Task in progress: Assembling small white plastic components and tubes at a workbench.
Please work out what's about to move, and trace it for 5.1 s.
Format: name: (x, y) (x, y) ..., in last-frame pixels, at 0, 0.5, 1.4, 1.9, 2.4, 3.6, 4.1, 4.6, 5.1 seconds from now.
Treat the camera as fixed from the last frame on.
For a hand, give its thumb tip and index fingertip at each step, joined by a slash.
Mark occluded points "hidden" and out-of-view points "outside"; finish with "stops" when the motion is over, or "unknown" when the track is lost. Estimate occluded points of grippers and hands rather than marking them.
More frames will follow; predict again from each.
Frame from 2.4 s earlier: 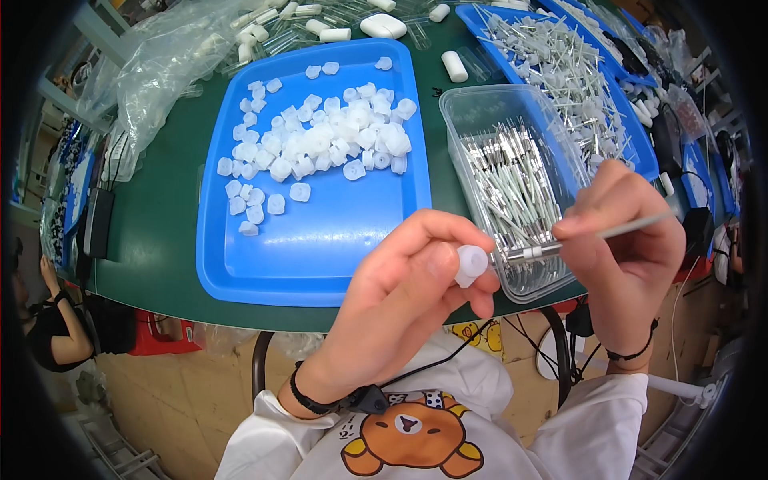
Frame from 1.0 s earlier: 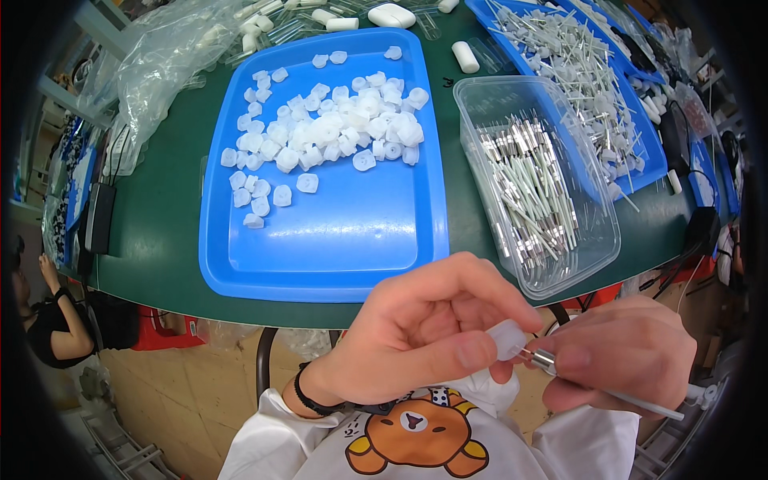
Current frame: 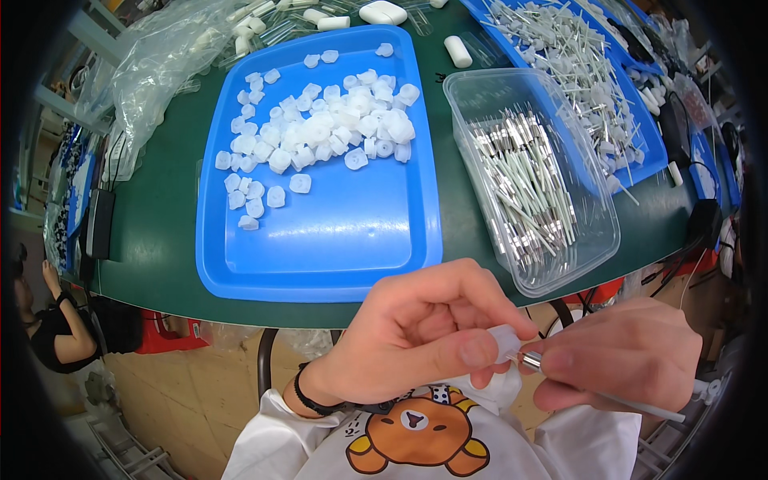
translucent white plastic cap: (503, 343) (513, 346) (568, 332) (570, 334) (566, 337) hidden hidden hidden hidden
thin tube with metal tip: (602, 391) (603, 391) (613, 268) (606, 266) (597, 266) hidden hidden hidden hidden
left hand: (488, 338)/(511, 321) (513, 348)/(518, 326) (512, 366)/(535, 306) (539, 365)/(545, 313) (527, 353)/(543, 317) (331, 213)/(323, 184) (349, 211)/(341, 186) (334, 201)/(326, 175) (364, 191)/(358, 172)
right hand: (529, 399)/(560, 357) (522, 400)/(555, 357) (608, 251)/(593, 305) (602, 251)/(586, 311) (592, 272)/(571, 303) (563, 363)/(564, 335) (437, 310)/(431, 302) (468, 353)/(471, 350) (560, 367)/(550, 342)

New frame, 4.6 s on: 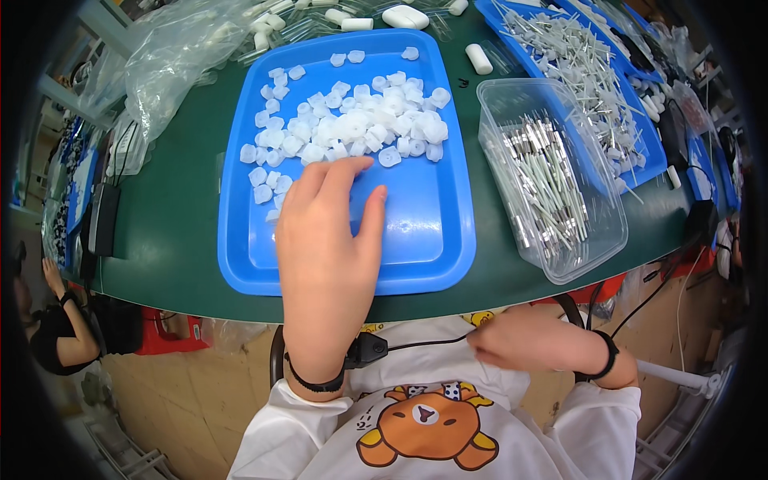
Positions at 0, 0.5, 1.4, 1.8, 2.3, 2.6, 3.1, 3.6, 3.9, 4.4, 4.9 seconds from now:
translucent white plastic cap: hidden hidden (556, 354) (555, 360) (548, 353) (547, 351) (547, 351) (544, 353) (542, 356) (533, 343) (530, 343)
thin tube with metal tip: hidden (619, 302) (648, 372) (600, 385) (623, 386) (630, 366) (609, 392) (615, 384) (614, 385) (606, 376) (606, 373)
left hand: (373, 195)/(365, 170) (399, 187)/(395, 169) (543, 367)/(548, 315) (545, 381)/(548, 328) (531, 373)/(538, 327) (536, 365)/(533, 321) (535, 357)/(531, 322) (535, 356)/(531, 326) (535, 359)/(531, 332) (527, 346)/(525, 320) (516, 345)/(521, 318)
right hand: (485, 347)/(487, 344) (588, 341)/(579, 319) (594, 399)/(619, 368) (578, 403)/(607, 391) (572, 384)/(592, 376) (575, 384)/(604, 355) (559, 399)/(599, 378) (559, 394)/(599, 370) (557, 394)/(598, 370) (553, 385)/(585, 362) (557, 384)/(582, 356)

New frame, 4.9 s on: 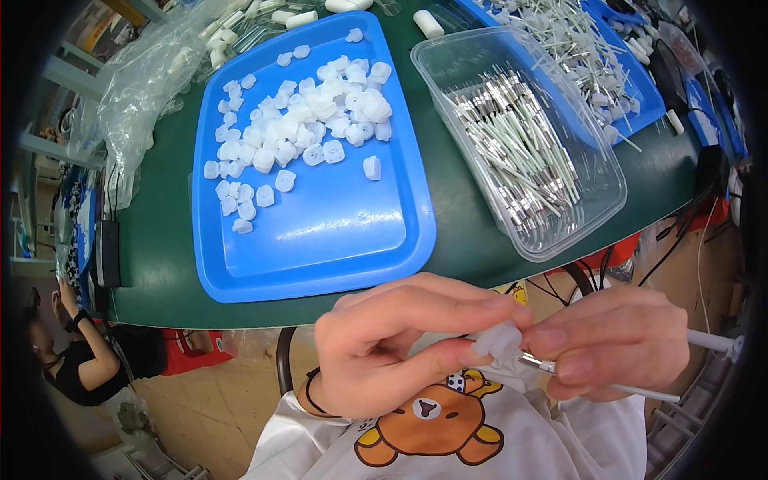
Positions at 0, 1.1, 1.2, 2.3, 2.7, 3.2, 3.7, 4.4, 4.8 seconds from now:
translucent white plastic cap: (499, 343) (554, 336) (554, 333) (522, 332) (521, 302) hidden hidden hidden hidden
thin tube with metal tip: (600, 382) (613, 261) (613, 261) (599, 259) (601, 247) hidden hidden hidden hidden
left hand: (484, 344)/(483, 314) (532, 357)/(537, 294) (532, 354)/(537, 293) (510, 311)/(516, 291) (496, 293)/(494, 272) (337, 197)/(318, 170) (358, 206)/(330, 181) stops
right hand: (538, 391)/(563, 362) (609, 282)/(585, 286) (602, 282)/(584, 280) (577, 308)/(558, 288) (583, 282)/(562, 251) (641, 133)/(643, 119) (549, 201)/(565, 186) (529, 215)/(556, 194) (568, 187)/(588, 182)

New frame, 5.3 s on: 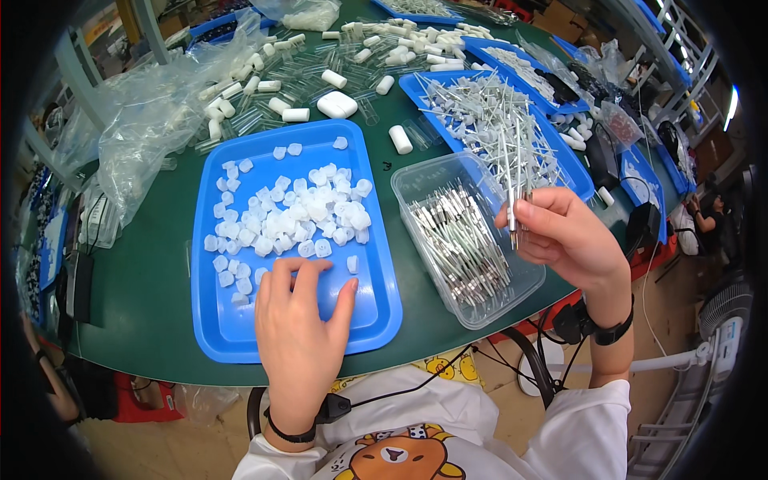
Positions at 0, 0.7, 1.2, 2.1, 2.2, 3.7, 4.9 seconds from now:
bunch of thin metal-tipped tubes: (514, 192) (536, 181) (537, 201) (546, 231) (547, 244) (569, 340) (567, 332)
translucent white plastic cap: (353, 264) (353, 264) (353, 264) (407, 278) (444, 303) (472, 360) hidden
left hand: (342, 288)/(322, 273) (344, 285)/(325, 271) (350, 280)/(338, 261) (406, 298)/(396, 267) (442, 325)/(428, 288) (475, 381)/(464, 338) (476, 388)/(450, 342)
right hand: (520, 207)/(504, 233) (538, 195)/(515, 192) (530, 222)/(510, 210) (527, 261)/(520, 261) (519, 283)/(518, 272) (500, 371)/(527, 339) (520, 355)/(545, 324)

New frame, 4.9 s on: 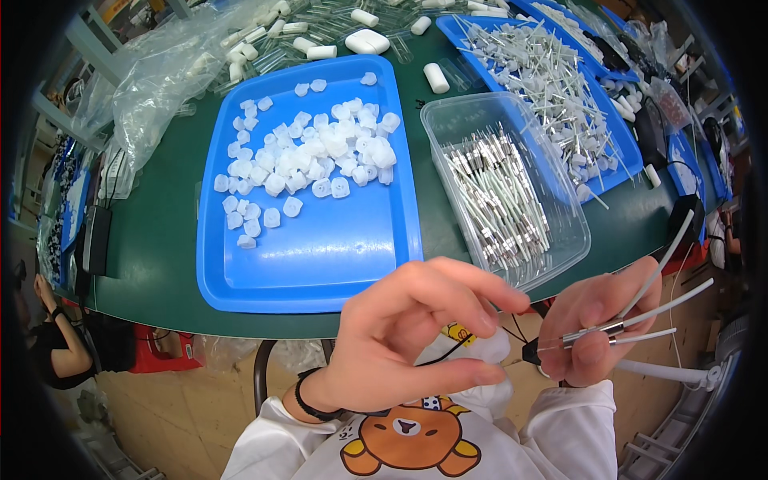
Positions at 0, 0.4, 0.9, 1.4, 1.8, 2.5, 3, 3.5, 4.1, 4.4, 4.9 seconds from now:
bunch of thin metal-tipped tubes: (618, 326) (614, 355) (608, 377) (603, 375) (603, 373) (594, 381) (591, 370) (589, 351) (583, 342) (576, 322) (576, 317)
translucent white plastic cap: hidden (502, 363) (507, 370) (508, 365) (509, 364) (503, 369) (503, 356) (506, 351) (489, 356) (490, 359) (486, 346)
left hand: (499, 378)/(477, 315) (506, 383)/(480, 343) (507, 388)/(486, 365) (504, 381)/(487, 363) (504, 379)/(475, 361) (509, 387)/(467, 367) (500, 365)/(481, 361) (488, 360)/(479, 354) (491, 375)/(477, 340) (488, 391)/(484, 338) (481, 377)/(486, 327)
right hand: (560, 346)/(592, 310) (532, 383)/(554, 361) (525, 399)/(582, 351) (508, 391)/(536, 370) (517, 389)/(547, 363) (508, 389)/(563, 350) (506, 379)/(551, 345) (507, 376)/(528, 357) (486, 368)/(504, 353) (505, 358)/(528, 328) (502, 353)/(520, 321)

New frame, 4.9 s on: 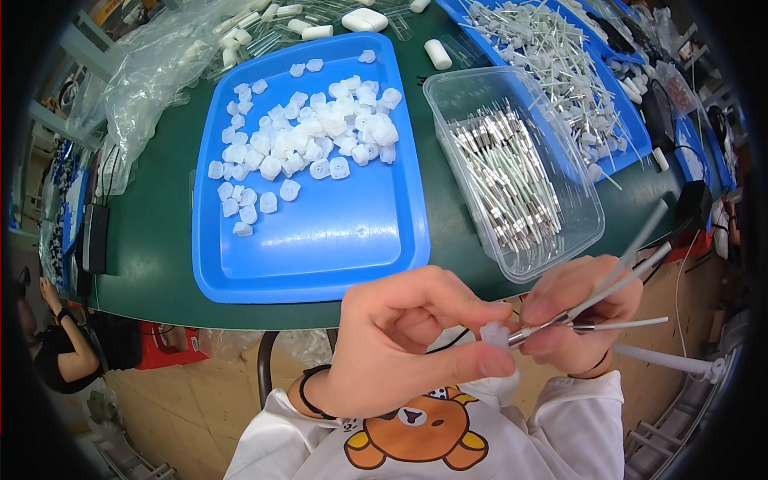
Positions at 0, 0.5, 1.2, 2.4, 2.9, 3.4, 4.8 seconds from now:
bunch of thin metal-tipped tubes: (592, 304) (558, 275) (545, 278) (570, 293) (588, 275) (648, 59) (628, 140)
translucent white plastic cap: (496, 336) (536, 344) (544, 359) (504, 365) (523, 348) hidden hidden
translucent white plastic cap: (340, 168) (340, 168) (340, 168) (340, 168) (340, 168) (340, 168) (362, 188)
left hand: (490, 369)/(495, 315) (507, 387)/(508, 313) (495, 370)/(511, 334) (478, 363)/(487, 339) (498, 338)/(501, 313) (346, 199)/(329, 170) (371, 209)/(356, 177)
right hand: (513, 343)/(532, 308) (560, 278)/(529, 306) (557, 280)/(523, 322) (528, 336)/(523, 320) (550, 309)/(535, 307) (635, 70)/(649, 99) (584, 175)/(568, 154)

